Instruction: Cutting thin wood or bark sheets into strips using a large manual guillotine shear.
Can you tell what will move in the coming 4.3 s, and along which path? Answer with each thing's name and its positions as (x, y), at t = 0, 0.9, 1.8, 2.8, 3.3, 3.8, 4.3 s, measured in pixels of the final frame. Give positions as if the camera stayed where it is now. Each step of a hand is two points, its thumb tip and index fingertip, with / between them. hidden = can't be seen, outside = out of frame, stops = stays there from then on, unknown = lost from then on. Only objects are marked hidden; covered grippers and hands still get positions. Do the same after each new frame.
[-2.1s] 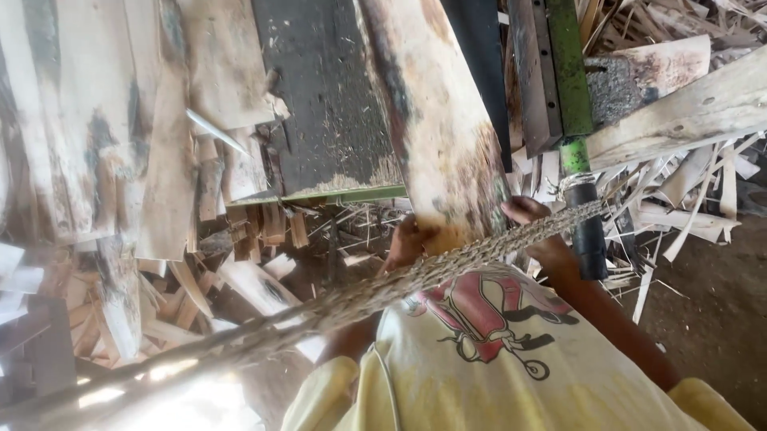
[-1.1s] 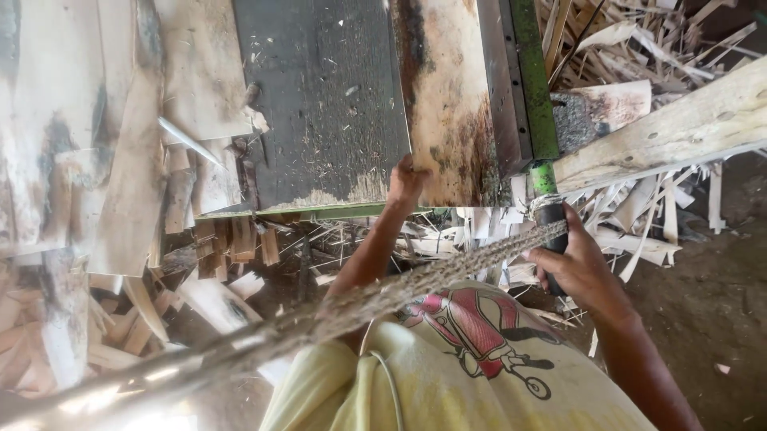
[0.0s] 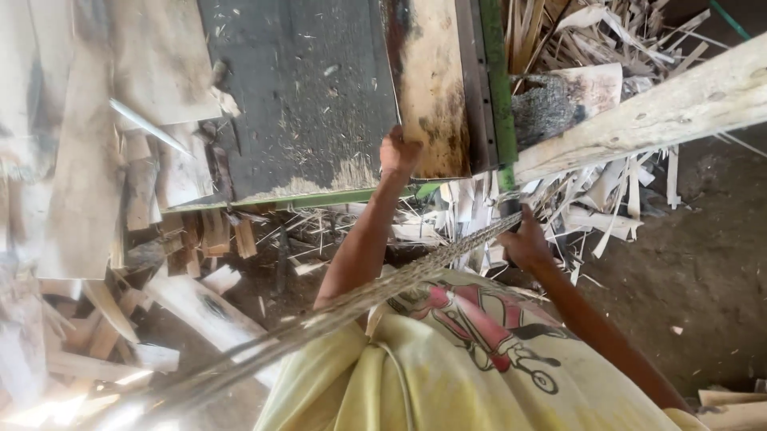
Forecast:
pale wood veneer sheet with dark stains: (429, 90) (410, 78) (412, 122) (360, 92) (269, 211) (348, 100) (427, 112)
green guillotine blade arm with black handle: (502, 138) (519, 129) (543, 130) stops
left hand: (413, 141)/(411, 133) (400, 146)/(399, 135) (393, 195)/(381, 177) (347, 156)/(346, 141) (164, 230)/(182, 224) (354, 206)/(332, 186) (422, 209)/(406, 188)
right hand: (499, 236)/(511, 208) (513, 233)/(527, 203) (442, 214)/(447, 198) (426, 234)/(426, 194) (371, 164)/(372, 138) (406, 164)/(415, 154) (455, 199)/(474, 184)

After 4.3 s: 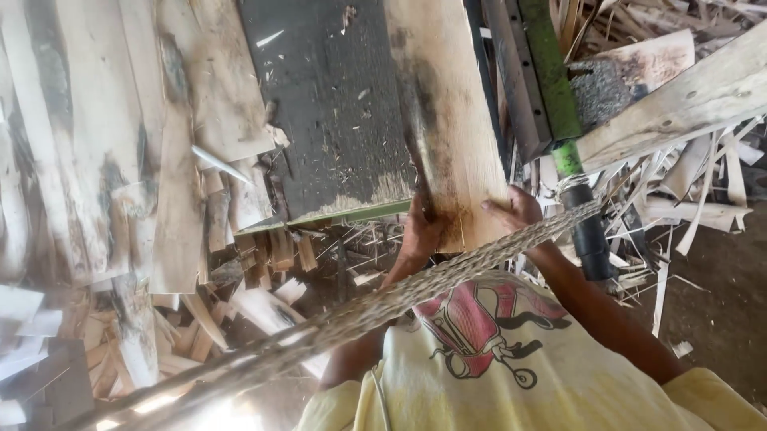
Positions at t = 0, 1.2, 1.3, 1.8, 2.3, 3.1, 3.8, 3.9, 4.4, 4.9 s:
pale wood veneer sheet with dark stains: (448, 120) (462, 84) (461, 81) (456, 84) (448, 87) (424, 80) (448, 79) (454, 78) (469, 68) (469, 77)
green guillotine blade arm with black handle: (561, 117) (542, 131) (541, 125) (567, 85) (535, 145) (554, 122) (554, 118) (557, 119) (546, 122) (532, 131)
left hand: (448, 215)/(432, 195) (464, 152)/(436, 124) (460, 147)/(437, 118) (451, 146)/(428, 119) (451, 152)/(424, 130) (455, 147)/(433, 131) (441, 162)/(424, 130) (447, 157)/(430, 121) (467, 127)/(444, 96) (450, 113)/(449, 89)
right hand: (486, 202)/(507, 186) (553, 247)/(571, 203) (554, 246)/(570, 205) (578, 225)/(596, 186) (545, 245)/(551, 222) (549, 231)/(565, 204) (548, 233)/(559, 207) (549, 235)/(559, 205) (554, 238)/(569, 202) (544, 235)/(553, 199)

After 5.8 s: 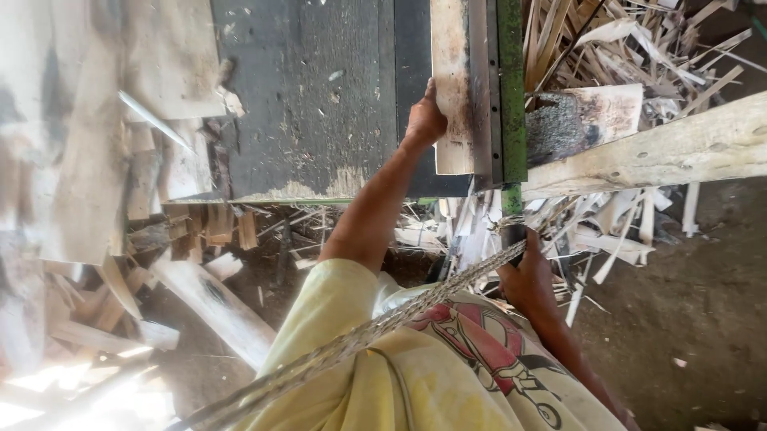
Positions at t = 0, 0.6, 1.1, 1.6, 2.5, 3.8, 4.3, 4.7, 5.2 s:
pale wood veneer sheet with dark stains: (452, 84) (456, 78) (452, 74) (427, 65) (381, 101) (317, 132) (265, 178) (273, 145) (286, 146)
green guillotine blade arm with black handle: (513, 156) (524, 149) (499, 171) (516, 163) (516, 154) (525, 154) (538, 153) stops
left hand: (431, 119)/(428, 78) (435, 123)/(428, 84) (443, 129)/(427, 90) (420, 134)/(418, 134) (334, 198)/(333, 162) (304, 154)/(313, 157) (270, 192)/(259, 194) (271, 161)/(261, 157) (294, 157)/(289, 153)
right hand: (502, 265)/(517, 232) (512, 266)/(528, 232) (488, 262)/(506, 237) (498, 264)/(515, 241) (507, 265)/(520, 239) (522, 259)/(529, 239) (470, 235)/(497, 207) (448, 236)/(449, 226) (491, 216)/(488, 215)

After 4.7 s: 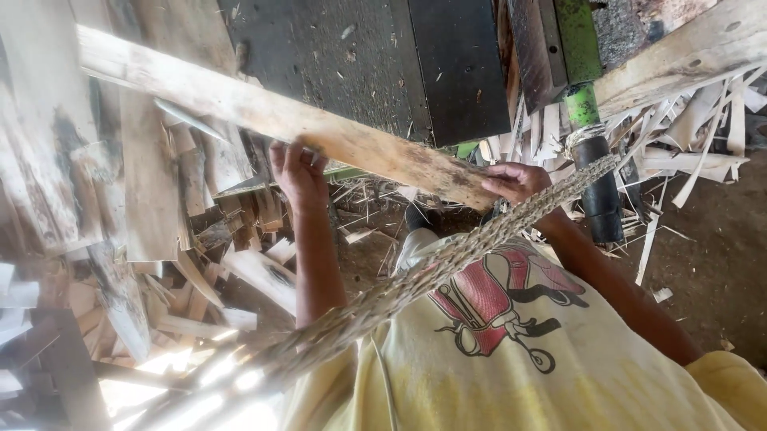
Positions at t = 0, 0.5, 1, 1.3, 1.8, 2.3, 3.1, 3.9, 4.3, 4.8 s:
pale wood veneer sheet with dark stains: (294, 122) (306, 121) (332, 83) (340, 77) (336, 89) (344, 118) (405, 76) (434, 8) outside (468, 21)
green guillotine blade arm with black handle: (580, 60) (580, 60) (568, 54) (574, 20) (524, 105) (573, 66) (573, 66) (578, 45) (554, 42) (544, 41)
left hand: (295, 139)/(285, 137) (316, 131)/(310, 127) (346, 84)/(342, 84) (349, 81)/(348, 84) (346, 89)/(344, 87) (338, 120)/(339, 116) (444, 165)/(421, 142) (446, 99)/(437, 89) (459, 83)/(452, 51) (477, 98)/(453, 62)
right hand: (486, 182)/(486, 172) (529, 153)/(525, 153) (572, 181)/(579, 141) (584, 186)/(592, 149) (536, 211)/(546, 178) (562, 181)/(549, 175) (472, 183)/(471, 177) (560, 175)/(571, 129) (546, 174)/(564, 136) (554, 178)/(564, 127)

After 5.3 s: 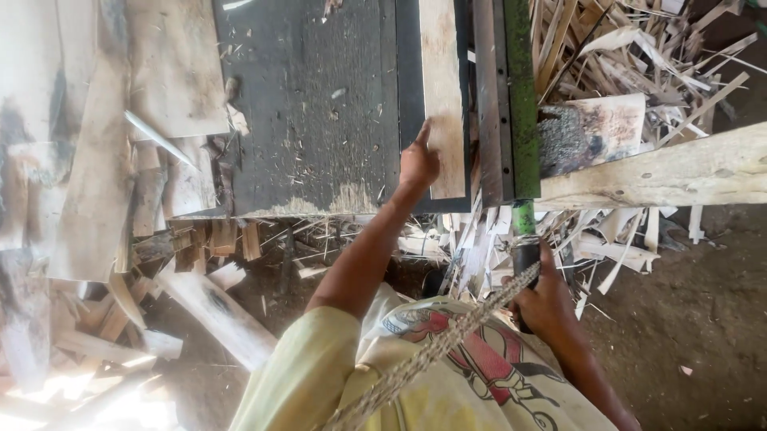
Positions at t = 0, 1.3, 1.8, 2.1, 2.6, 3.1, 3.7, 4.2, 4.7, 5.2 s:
pale wood veneer sheet with dark stains: (441, 96) (453, 83) (450, 80) (445, 62) (422, 74) (399, 152) (337, 138) (251, 178) (178, 264) outside
green guillotine blade arm with black handle: (525, 171) (509, 170) (505, 184) (498, 165) (510, 157) (496, 104) stops
left hand: (439, 152)/(428, 116) (443, 117)/(436, 82) (446, 114)/(433, 79) (446, 121)/(432, 82) (413, 149)/(406, 129) (415, 239)/(410, 237) (368, 220)/(362, 213) (339, 245)/(332, 232) (60, 285)/(70, 274) outside
right hand: (513, 282)/(543, 234) (502, 275)/(521, 228) (492, 257)/(500, 233) (490, 265)/(503, 239) (492, 259)/(506, 237) (430, 237)/(428, 227) (449, 273)/(449, 275) (389, 272)/(390, 251) (377, 260)/(371, 253) (142, 346)/(139, 334)

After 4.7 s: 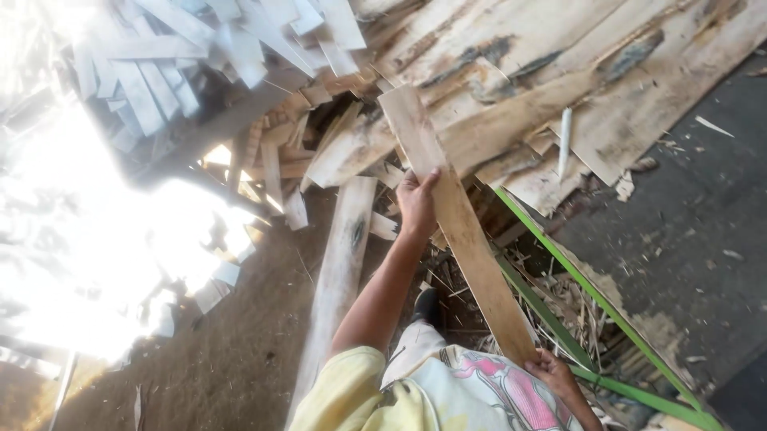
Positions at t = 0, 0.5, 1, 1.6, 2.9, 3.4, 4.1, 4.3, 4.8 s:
pale wood veneer sheet with dark stains: (457, 221) outside hidden hidden hidden hidden hidden hidden hidden
left hand: (436, 169)/(435, 167) (316, 143)/(328, 141) (490, 285)/(499, 277) (556, 332)/(562, 331) (652, 311)/(640, 282) (649, 309)/(639, 281) stops
right hand: (526, 360)/(523, 350) (396, 241)/(390, 229) (466, 386)/(471, 379) (479, 416)/(478, 413) (645, 395)/(646, 396) (727, 405)/(718, 403) (749, 393)/outside (680, 396)/(679, 386) (701, 416)/(707, 402)

